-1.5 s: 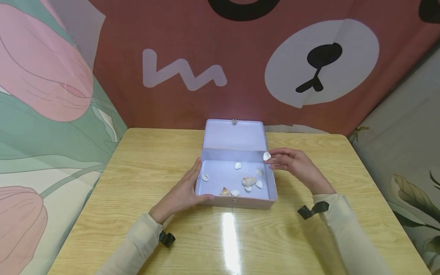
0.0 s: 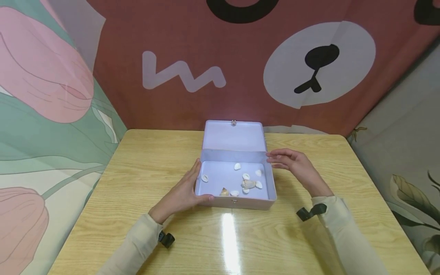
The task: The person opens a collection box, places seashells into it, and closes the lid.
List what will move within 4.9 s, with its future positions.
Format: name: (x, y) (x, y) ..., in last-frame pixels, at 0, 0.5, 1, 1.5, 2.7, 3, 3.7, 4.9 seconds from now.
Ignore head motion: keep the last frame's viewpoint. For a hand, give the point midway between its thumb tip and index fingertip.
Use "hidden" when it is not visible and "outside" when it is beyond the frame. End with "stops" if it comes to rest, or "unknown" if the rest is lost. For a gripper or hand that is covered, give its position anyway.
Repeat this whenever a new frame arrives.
left hand: (208, 179) (204, 165) (202, 150) (204, 144) (203, 144) unknown
right hand: (274, 154) (276, 151) (270, 151) (271, 149) (265, 149) (267, 149) (268, 148) (273, 144)

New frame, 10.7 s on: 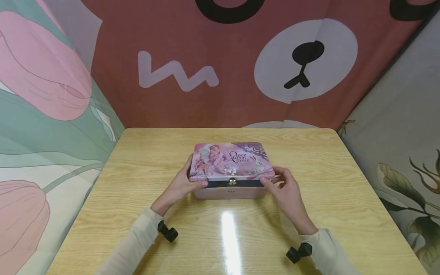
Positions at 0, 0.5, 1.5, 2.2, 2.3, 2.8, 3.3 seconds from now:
left hand: (203, 166) (202, 166) (202, 169) (203, 174) stops
right hand: (269, 173) (254, 187) (235, 195) (235, 200) stops

